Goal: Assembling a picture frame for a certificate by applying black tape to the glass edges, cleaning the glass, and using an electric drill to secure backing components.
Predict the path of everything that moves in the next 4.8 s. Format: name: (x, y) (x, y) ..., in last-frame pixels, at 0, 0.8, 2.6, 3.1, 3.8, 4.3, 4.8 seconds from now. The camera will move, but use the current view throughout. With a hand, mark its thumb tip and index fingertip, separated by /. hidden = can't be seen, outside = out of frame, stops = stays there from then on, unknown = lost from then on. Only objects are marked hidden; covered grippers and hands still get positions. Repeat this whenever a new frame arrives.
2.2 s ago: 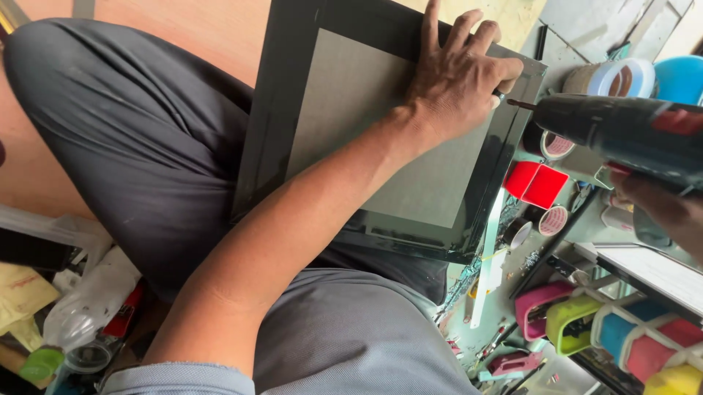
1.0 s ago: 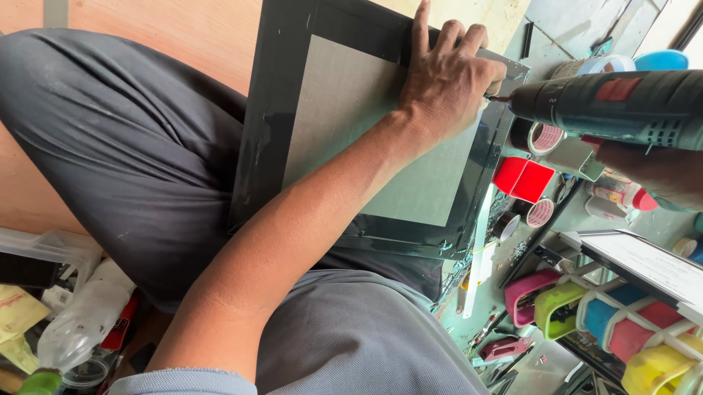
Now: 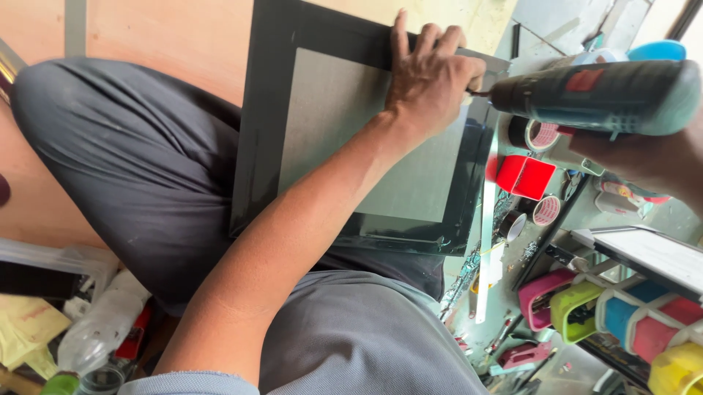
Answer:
black picture frame: (369, 134) (390, 150) (384, 160) (359, 164) (361, 158) stops
cordless electric drill: (593, 97) (442, 320) (422, 301) stops
small round black rubber foot: hidden (490, 115) (398, 247) stops
left hand: (458, 76)/(467, 93) (501, 135)/(524, 72) (468, 134)/(483, 39) (460, 98)/(462, 42) (430, 123)/(467, 44) (425, 112)/(463, 39) (431, 121)/(470, 38)
right hand: (574, 144)/(570, 104) (441, 329)/(453, 317) (566, 245)/(577, 241) unknown

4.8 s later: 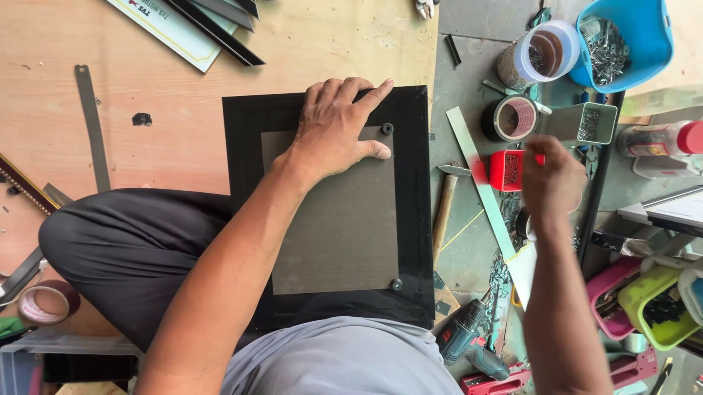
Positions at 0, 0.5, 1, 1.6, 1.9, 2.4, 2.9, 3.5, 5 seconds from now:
black picture frame: (331, 211) (330, 208) (329, 204) (332, 203) (334, 202) (334, 203) (334, 206) (334, 207) (347, 191)
cordless electric drill: (464, 332) (464, 332) (464, 332) (464, 332) (464, 332) (464, 332) (464, 332) (470, 321) (478, 96)
small round black rubber foot: (387, 128) (387, 128) (385, 122) (390, 125) (389, 122) (389, 123) (390, 124) (394, 126) (403, 118)
left hand: (385, 160)/(389, 84) (382, 156)/(384, 87) (384, 141)/(382, 114) (383, 135)/(379, 119) (382, 134)/(378, 117) (382, 135)/(381, 118) (383, 136)/(380, 123) (388, 137)/(386, 124) (387, 119)/(388, 113)
right hand: (526, 147)/(529, 141) (508, 184)/(514, 177) (515, 164)/(518, 164) (394, 118)/(393, 121) (384, 121)/(386, 121) (382, 120)/(390, 123) (466, 172)/(468, 176) (474, 349)/(491, 316) (516, 139)/(508, 120)

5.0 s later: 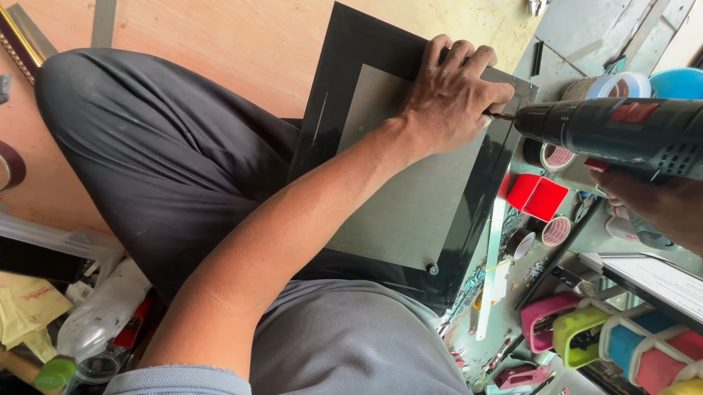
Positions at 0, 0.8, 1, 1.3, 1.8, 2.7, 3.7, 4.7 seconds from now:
black picture frame: (406, 167) (403, 162) (402, 162) (400, 162) (393, 157) (354, 173) (322, 132) (328, 179)
cordless electric drill: (621, 132) (615, 117) (614, 117) (614, 118) (625, 113) (471, 296) (451, 302) (451, 302)
small black tape roll: (520, 244) (520, 244) (520, 244) (520, 244) (520, 244) (520, 244) (531, 241) (553, 254)
small round black rubber foot: (487, 114) hidden hidden hidden hidden (490, 120) (456, 264) (456, 264)
left hand: (483, 111)/(493, 106) (483, 105)/(485, 108) (483, 105)/(486, 109) (480, 102)/(486, 106) (483, 101)/(492, 105) (498, 130)/(511, 118) (350, 92)/(346, 56) (484, 108)/(489, 93)
right hand: (597, 179)/(597, 159) (599, 166)/(587, 127) (593, 165)/(587, 128) (590, 165)/(589, 124) (586, 164)/(598, 115) (476, 315)/(488, 300) (539, 250)/(568, 240) (520, 256)/(526, 258)

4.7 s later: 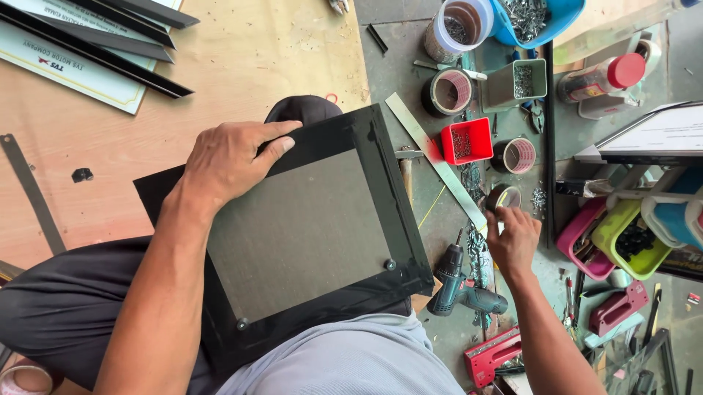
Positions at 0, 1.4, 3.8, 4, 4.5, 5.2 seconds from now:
black picture frame: (294, 237) (262, 233) (347, 217) (342, 219) (346, 215) (354, 208)
long shiny steel ruler: (453, 184) (453, 184) (368, 139) (381, 138) (374, 137) (364, 140)
small black tape roll: (504, 200) (578, 318) (515, 286) stops
left hand: (289, 146)/(294, 128) (50, 242)/(49, 263) (142, 225)/(124, 181) (143, 221)/(125, 180) (145, 214)/(126, 180) (144, 214)/(123, 181)
right hand: (486, 214)/(494, 213) (554, 313)/(581, 317) (459, 95)/(460, 88) (447, 118)/(451, 105) (334, 132)/(338, 125) (249, 151)/(263, 161)

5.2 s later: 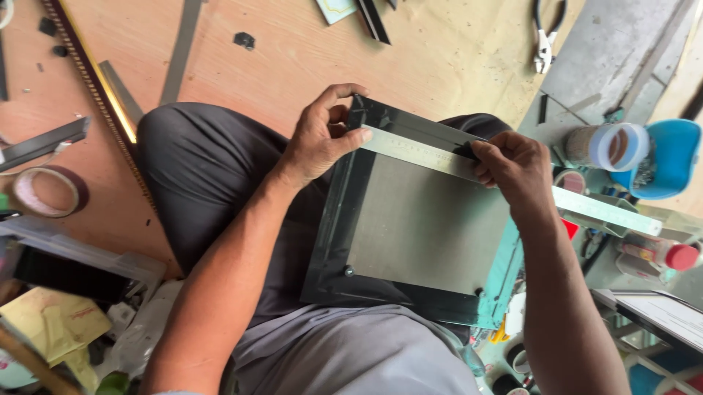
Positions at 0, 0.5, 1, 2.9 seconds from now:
black picture frame: (426, 222) (423, 220) (412, 217) (420, 212)
long shiny steel ruler: (509, 182) (510, 179) (499, 178) (504, 169)
left hand: (368, 135)/(367, 95) (366, 134)/(362, 94) (366, 131)/(363, 91) (354, 120)/(353, 81)
right hand: (479, 143)/(479, 157) (511, 137)/(508, 149) (646, 192)/(639, 202) (670, 203)/(644, 210)

